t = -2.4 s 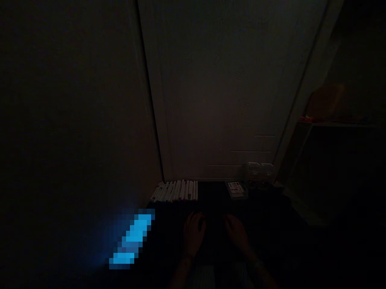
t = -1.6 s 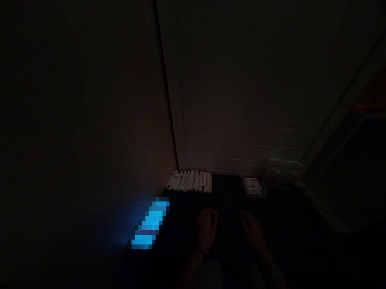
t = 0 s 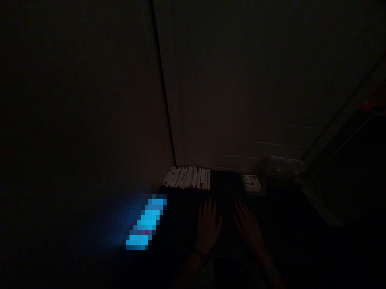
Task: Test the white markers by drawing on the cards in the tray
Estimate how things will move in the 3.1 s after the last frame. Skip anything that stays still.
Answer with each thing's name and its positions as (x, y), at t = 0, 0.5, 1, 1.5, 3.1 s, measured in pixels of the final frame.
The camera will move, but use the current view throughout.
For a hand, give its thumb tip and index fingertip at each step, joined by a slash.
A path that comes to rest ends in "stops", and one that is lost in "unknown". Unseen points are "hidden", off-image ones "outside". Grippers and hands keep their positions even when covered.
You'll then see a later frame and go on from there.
clear plastic case with white cards: (253, 184) (253, 184) (253, 184) (253, 181) (221, 205)
left hand: (220, 218)/(218, 203) (218, 218)/(218, 204) (214, 217)/(218, 206) (215, 216)/(219, 206) (219, 209)/(207, 195)
right hand: (235, 219)/(235, 205) (236, 218)/(235, 204) (236, 217)/(235, 203) (253, 187)/(271, 186) (229, 242)/(232, 226)

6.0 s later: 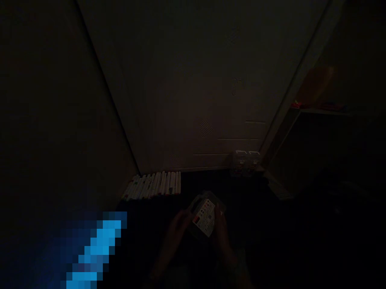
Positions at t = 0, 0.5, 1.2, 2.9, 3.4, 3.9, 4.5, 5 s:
clear plastic case with white cards: (205, 215) (205, 217) (205, 218) (203, 221) (196, 210) (197, 213) (200, 221) (202, 220)

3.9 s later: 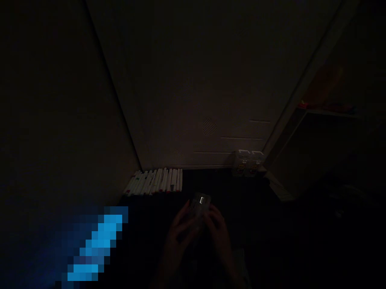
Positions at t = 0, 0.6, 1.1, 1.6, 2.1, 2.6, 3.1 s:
clear plastic case with white cards: (198, 211) (201, 219) (203, 218) (203, 218) (203, 218) (203, 214) (203, 214)
left hand: (196, 228)/(197, 217) (171, 218)/(173, 216) (176, 219)/(175, 207) (191, 220)/(189, 203) (190, 220)/(188, 205) (193, 219)/(191, 203) (190, 218)/(192, 207)
right hand: (207, 217)/(205, 214) (232, 205)/(222, 207) (231, 204)/(227, 205) (217, 212)/(217, 199) (217, 214)/(216, 203) stops

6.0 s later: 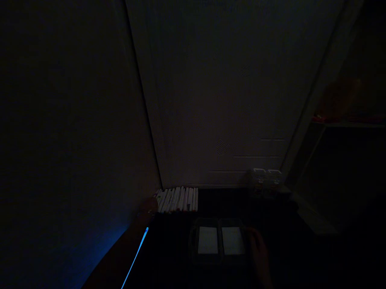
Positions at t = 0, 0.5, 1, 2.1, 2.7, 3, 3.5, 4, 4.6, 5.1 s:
white marker: (156, 197) (166, 189) (175, 181) (229, 225) (221, 221) (221, 213) (215, 222) stops
right hand: (251, 235)/(247, 230) (252, 235)/(247, 230) (252, 236)/(247, 232) (226, 230)/(218, 227) (228, 226)/(223, 220) (227, 218)/(224, 214) (225, 226)/(223, 223) (233, 223)/(227, 221) stops

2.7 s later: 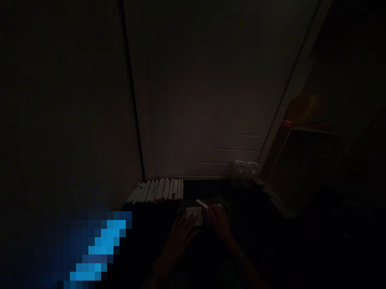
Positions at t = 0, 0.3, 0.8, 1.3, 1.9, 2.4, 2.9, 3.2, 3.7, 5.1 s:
left hand: (196, 234)/(199, 219) (194, 210)/(193, 203) (190, 208)/(192, 208) (191, 209)/(193, 207) (192, 209)/(194, 208) (189, 209)/(191, 208) (195, 213)/(194, 210) (191, 210)/(193, 207) stops

